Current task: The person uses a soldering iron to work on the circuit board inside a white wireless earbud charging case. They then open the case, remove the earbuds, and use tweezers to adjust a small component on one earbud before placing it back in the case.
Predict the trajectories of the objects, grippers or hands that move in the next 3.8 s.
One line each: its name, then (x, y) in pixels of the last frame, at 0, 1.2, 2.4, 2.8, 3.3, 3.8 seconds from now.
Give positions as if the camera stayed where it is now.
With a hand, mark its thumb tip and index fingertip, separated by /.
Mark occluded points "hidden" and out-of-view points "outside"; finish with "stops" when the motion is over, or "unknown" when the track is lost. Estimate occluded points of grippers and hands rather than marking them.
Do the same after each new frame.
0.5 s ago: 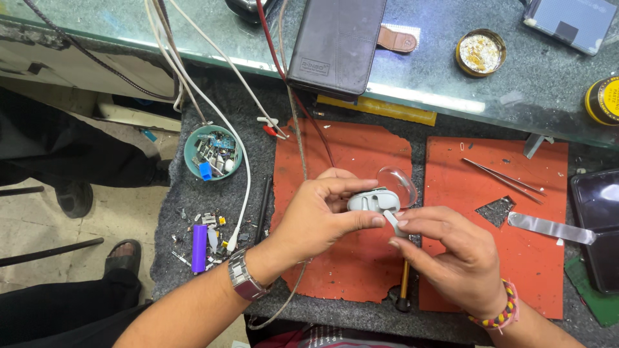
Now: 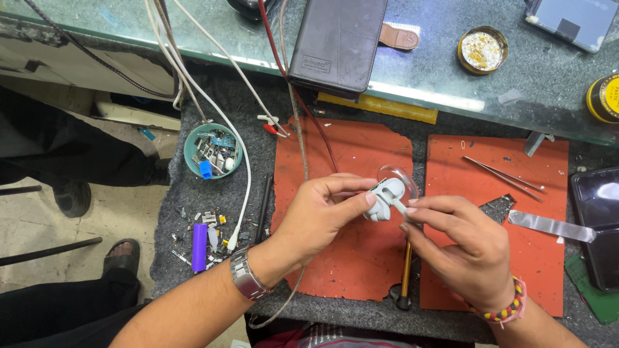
white earbud charging case: (384, 198) (390, 222) (389, 225) (386, 230) (380, 226) (375, 203)
white wireless earbud: (401, 209) (399, 227) (399, 233) (396, 238) (392, 230) (388, 209)
left hand: (369, 200)/(378, 188) (374, 220)/(385, 207) (396, 250)/(396, 200) (391, 252)/(392, 211) (389, 245)/(387, 206) (385, 227)/(380, 187)
right hand: (406, 228)/(411, 210) (419, 230)/(402, 199) (420, 232)/(413, 214) (418, 234)/(409, 216) (409, 236)/(403, 212) (431, 209)/(427, 194)

